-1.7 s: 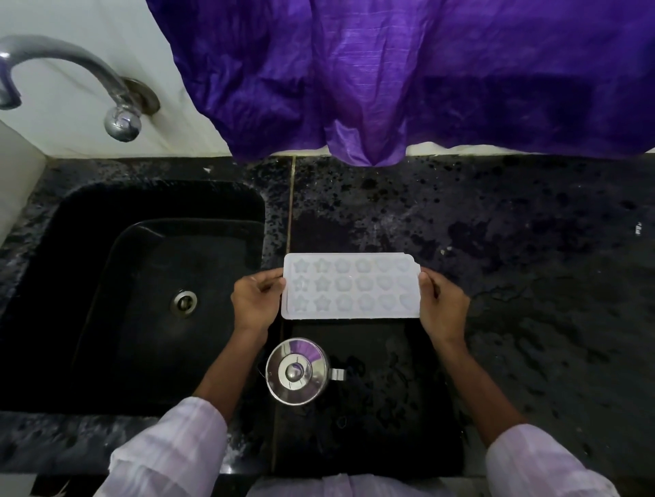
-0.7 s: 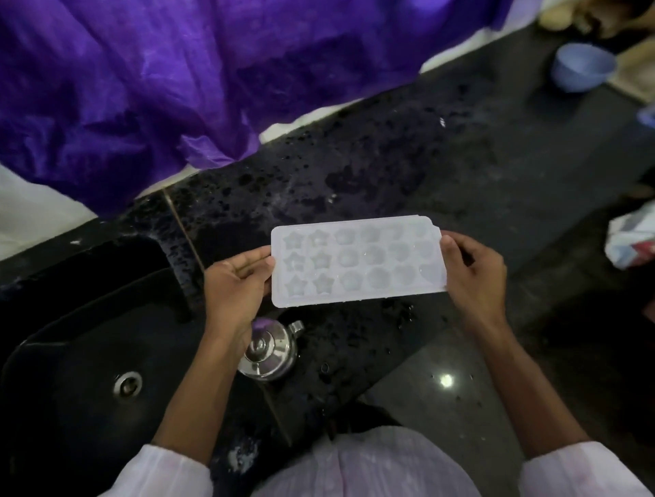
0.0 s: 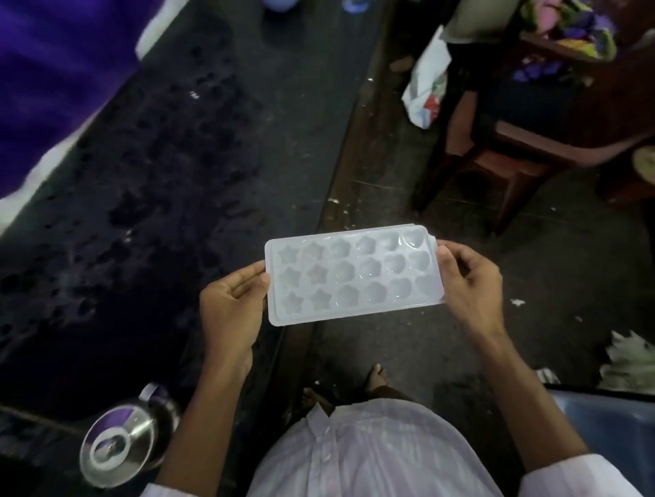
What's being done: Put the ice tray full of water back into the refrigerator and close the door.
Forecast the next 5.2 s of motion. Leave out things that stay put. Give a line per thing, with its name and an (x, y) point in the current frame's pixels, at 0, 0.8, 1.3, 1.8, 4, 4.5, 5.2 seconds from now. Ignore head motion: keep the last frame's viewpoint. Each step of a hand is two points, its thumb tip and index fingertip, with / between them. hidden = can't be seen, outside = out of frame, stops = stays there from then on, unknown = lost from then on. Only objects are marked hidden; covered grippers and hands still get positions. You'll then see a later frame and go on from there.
white plastic ice tray: (354, 275) (584, 315) outside outside hidden hidden outside
left hand: (268, 275)/(266, 262) (522, 252)/(529, 241) outside outside unknown
right hand: (444, 247)/(432, 243) outside outside outside unknown

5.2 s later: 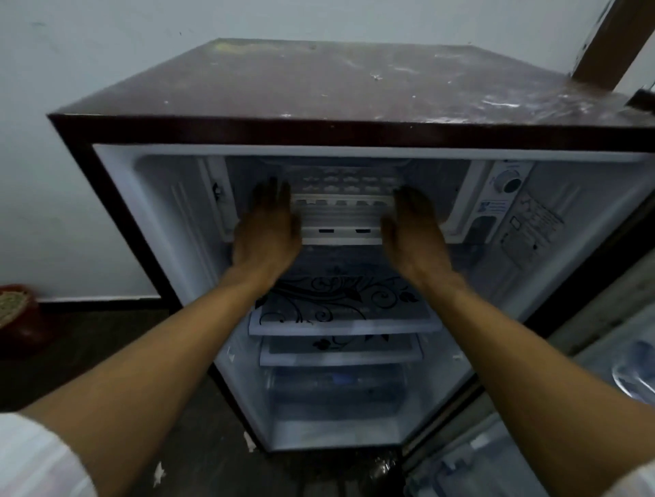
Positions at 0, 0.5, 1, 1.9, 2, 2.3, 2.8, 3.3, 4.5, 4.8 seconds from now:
maroon refrigerator door: (594, 374) (594, 374) (594, 374) (594, 374) (594, 374) outside outside outside (481, 404) (438, 364)
left hand: (295, 211)/(283, 182) (376, 471)/(337, 379) outside unknown
right hand: (386, 216)/(398, 190) (385, 441)/(419, 364) outside unknown

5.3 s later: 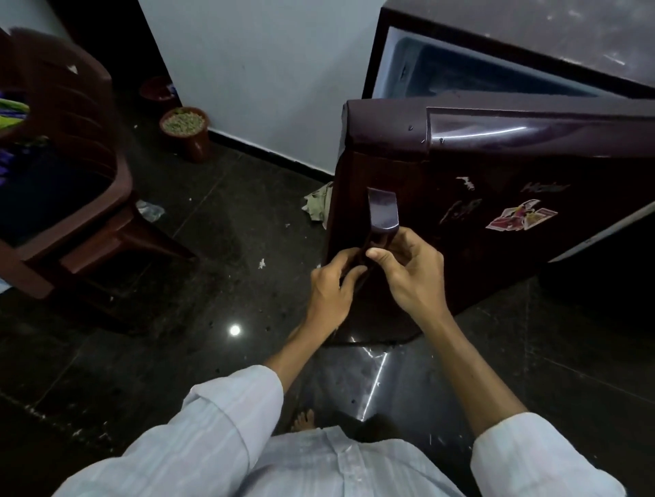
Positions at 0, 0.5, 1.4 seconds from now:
maroon refrigerator door: (481, 210) (477, 181) (483, 174)
left hand: (358, 265)/(358, 249) (349, 194)/(351, 182) (354, 167)/(357, 154)
right hand: (372, 249)/(376, 232) (359, 170)/(364, 157) (363, 146)/(371, 139)

